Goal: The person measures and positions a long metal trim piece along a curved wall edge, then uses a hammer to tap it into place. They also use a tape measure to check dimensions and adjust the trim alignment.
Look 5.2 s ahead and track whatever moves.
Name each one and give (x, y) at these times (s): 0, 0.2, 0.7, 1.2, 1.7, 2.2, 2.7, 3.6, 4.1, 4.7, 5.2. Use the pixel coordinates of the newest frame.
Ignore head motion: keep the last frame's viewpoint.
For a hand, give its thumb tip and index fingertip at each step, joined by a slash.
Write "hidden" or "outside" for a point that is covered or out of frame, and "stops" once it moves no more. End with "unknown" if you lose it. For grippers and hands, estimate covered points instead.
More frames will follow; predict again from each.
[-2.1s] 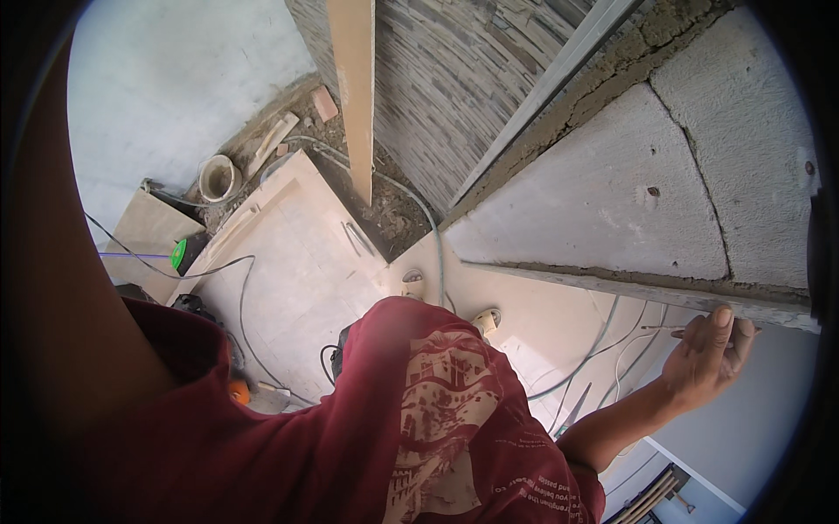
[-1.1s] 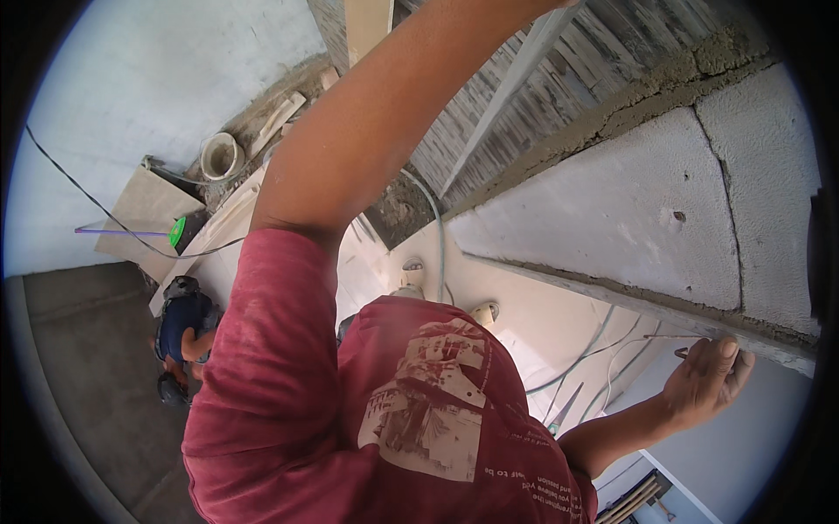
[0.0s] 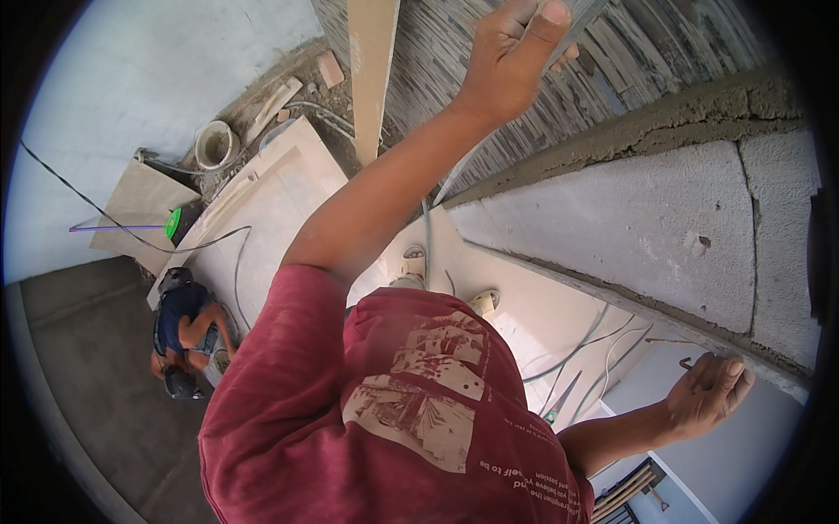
long silver metal straightedge: (574, 21) (608, 24) (667, 60) (688, 63) (696, 61) (706, 67) (683, 68) (553, 183) (556, 179) (551, 185) (552, 173)
bent steel rod clamp: (686, 345) (686, 346) (687, 346) (686, 343) (687, 343) (687, 345) (689, 341) (762, 362) (765, 360) (764, 369) (762, 369)
left hand: (553, 9)/(563, 38) (590, 28)/(594, 58) (643, 73)/(618, 100) (662, 66)/(656, 89) (669, 65)/(667, 88) (686, 82)/(653, 104) (677, 79)/(642, 104) (639, 21)/(612, 61) (636, 24)/(598, 60) (642, 34)/(605, 27) (652, 40)/(622, 45)
right hand: (735, 371)/(738, 361) (734, 371)/(738, 358) (738, 360)/(729, 372) (739, 359)/(728, 378) (738, 360)/(729, 375) (737, 359)/(730, 366) (735, 352)/(733, 354) (727, 319)/(745, 312) (729, 320)/(748, 320) (731, 316)/(750, 303) (734, 316)/(749, 310)

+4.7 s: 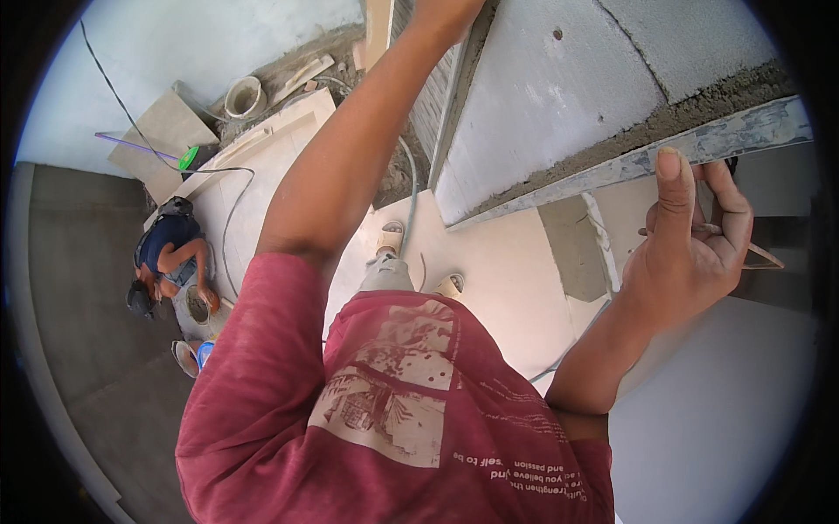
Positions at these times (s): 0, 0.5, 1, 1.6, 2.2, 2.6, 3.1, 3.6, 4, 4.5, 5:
long silver metal straightedge: (456, 72) (454, 59) (447, 62) outside hidden hidden hidden hidden hidden hidden hidden
bent steel rod clamp: (763, 255) (762, 263) (755, 256) (751, 264) (669, 220) hidden hidden hidden hidden hidden hidden
left hand: outside outside outside outside outside/(479, 1) outside/(484, 3) outside/(499, 3) outside/(503, 2) outside/(503, 1) outside/(488, 1) outside
right hand: (666, 147)/(705, 158) (681, 167)/(713, 184) (684, 178)/(716, 189) (645, 172)/(683, 179) (678, 259)/(694, 249) unknown

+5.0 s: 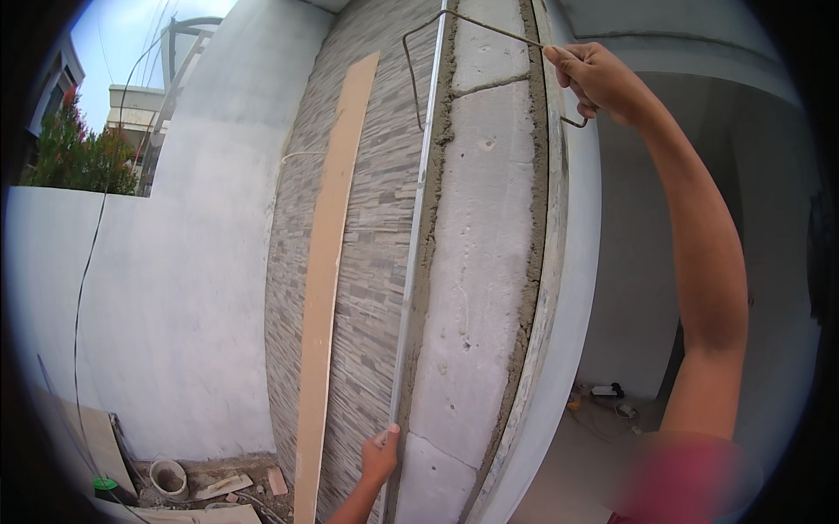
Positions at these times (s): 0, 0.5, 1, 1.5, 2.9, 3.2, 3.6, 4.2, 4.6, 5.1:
bent steel rod clamp: (488, 28) (519, 35) (496, 32) (508, 43) (519, 194) (518, 191) (513, 188) (529, 196) stops
left hand: (394, 428)/(393, 448) (395, 431)/(390, 452) (391, 429)/(388, 450) (392, 427)/(390, 448) (394, 428)/(391, 449) (393, 427)/(391, 447) (391, 428)/(391, 442) (394, 434)/(390, 452) (372, 341)/(385, 361) (433, 105)/(426, 129)
right hand: (543, 48)/(566, 84) (539, 41)/(561, 77) (545, 53)/(569, 90) (554, 69)/(578, 107) (545, 107)/(550, 125) (546, 107)/(544, 124) (546, 106)/(544, 124) (572, 115)/(566, 144) (574, 124)/(557, 152) (562, 122)/(554, 146)

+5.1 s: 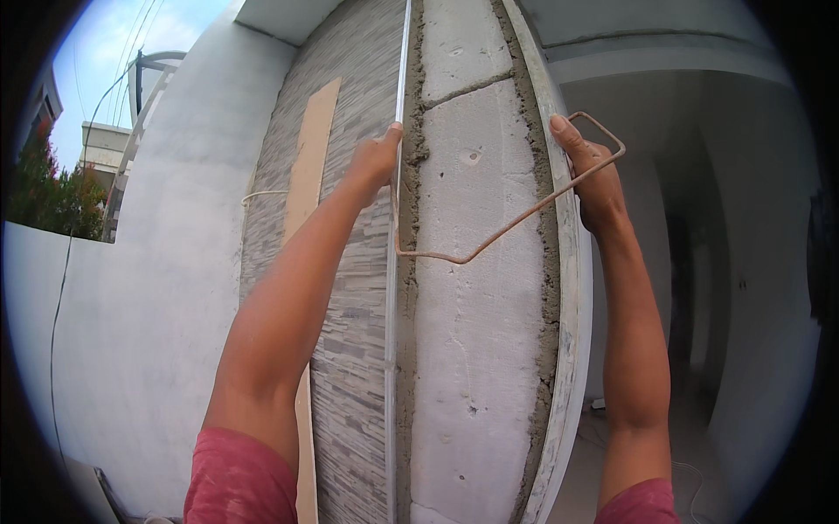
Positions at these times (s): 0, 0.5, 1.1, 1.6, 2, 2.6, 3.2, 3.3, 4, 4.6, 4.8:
long silver metal straightedge: (392, 288) (382, 285) outside stops
left hand: (400, 124)/(394, 154) (397, 111)/(390, 139) (325, 219)/(351, 243) (303, 486)/(326, 491) unknown
right hand: (557, 123)/(544, 156) (549, 124)/(542, 162) (601, 243)/(590, 283) (581, 470)/(572, 486) unknown

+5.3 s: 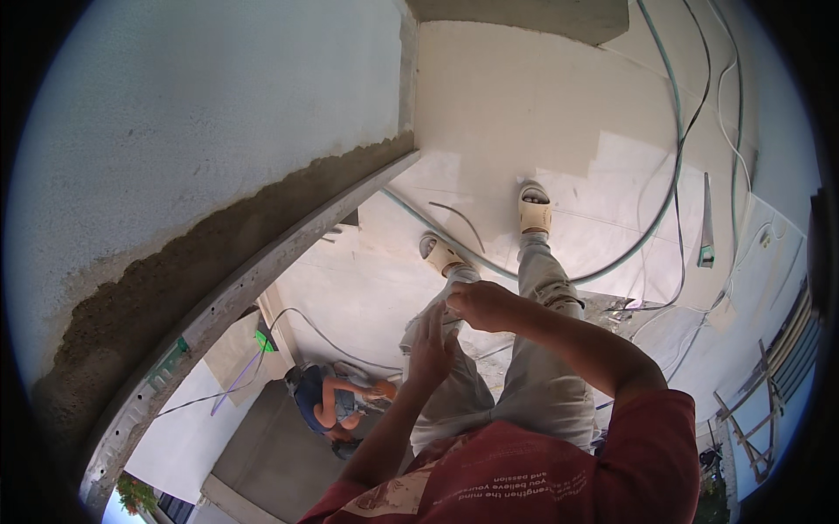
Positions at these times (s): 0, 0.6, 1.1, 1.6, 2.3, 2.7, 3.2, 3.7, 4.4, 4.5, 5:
bent steel rod clamp: (439, 301) (450, 246) (445, 233) (401, 226) (410, 235) (403, 241) (399, 242) (393, 240) (424, 210) (422, 213) (407, 218)
left hand: (455, 331)/(441, 308) (419, 211)/(425, 206) (394, 204)/(397, 198) (355, 185)/(357, 188) (370, 184)/(374, 181) (367, 192)/(370, 189) (364, 193)/(368, 190) (362, 189)/(365, 192) (366, 171)/(369, 164) (366, 175)/(368, 168) (362, 175)/(362, 168)
right hand: (460, 313)/(462, 306) (471, 195)/(471, 181) (451, 178)/(456, 185) (407, 189)/(409, 191) (474, 201)/(478, 199) (594, 230)/(600, 229) (587, 232)/(592, 232) (595, 225)/(601, 225) (466, 168)/(464, 157) (438, 181)/(431, 170) (430, 211)/(427, 206)

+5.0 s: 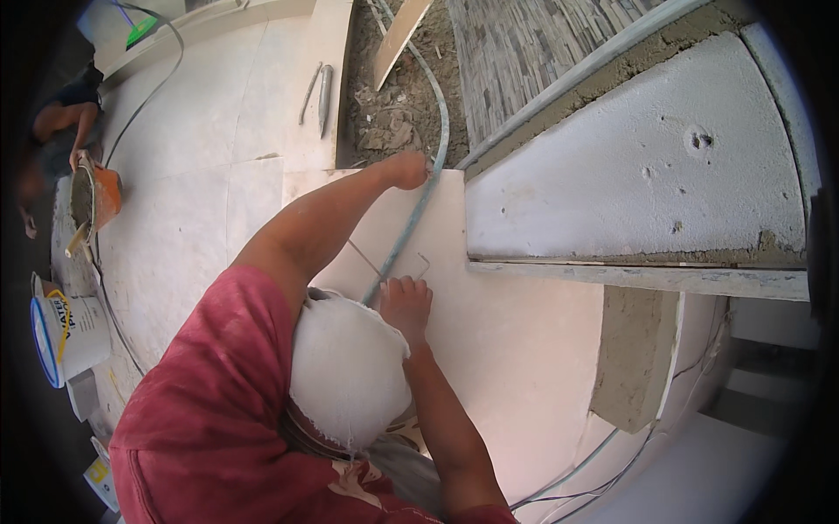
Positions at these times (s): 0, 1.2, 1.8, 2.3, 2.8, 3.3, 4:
bent steel rod clamp: (366, 258) (408, 224) (389, 207) (394, 213) (390, 217) (394, 226) (394, 227)
left hand: (420, 176)/(425, 175) (458, 157)/(454, 157) (458, 251)/(455, 216) (496, 274)/(473, 215) (487, 264)/(466, 220) (480, 259)/(464, 216) (480, 263)/(468, 208)
right hand: (383, 293)/(390, 287) (418, 241)/(426, 251) (418, 254)/(429, 248) (415, 249)/(433, 228) (414, 258)/(429, 238) (421, 269)/(425, 278) (436, 281)/(439, 289)

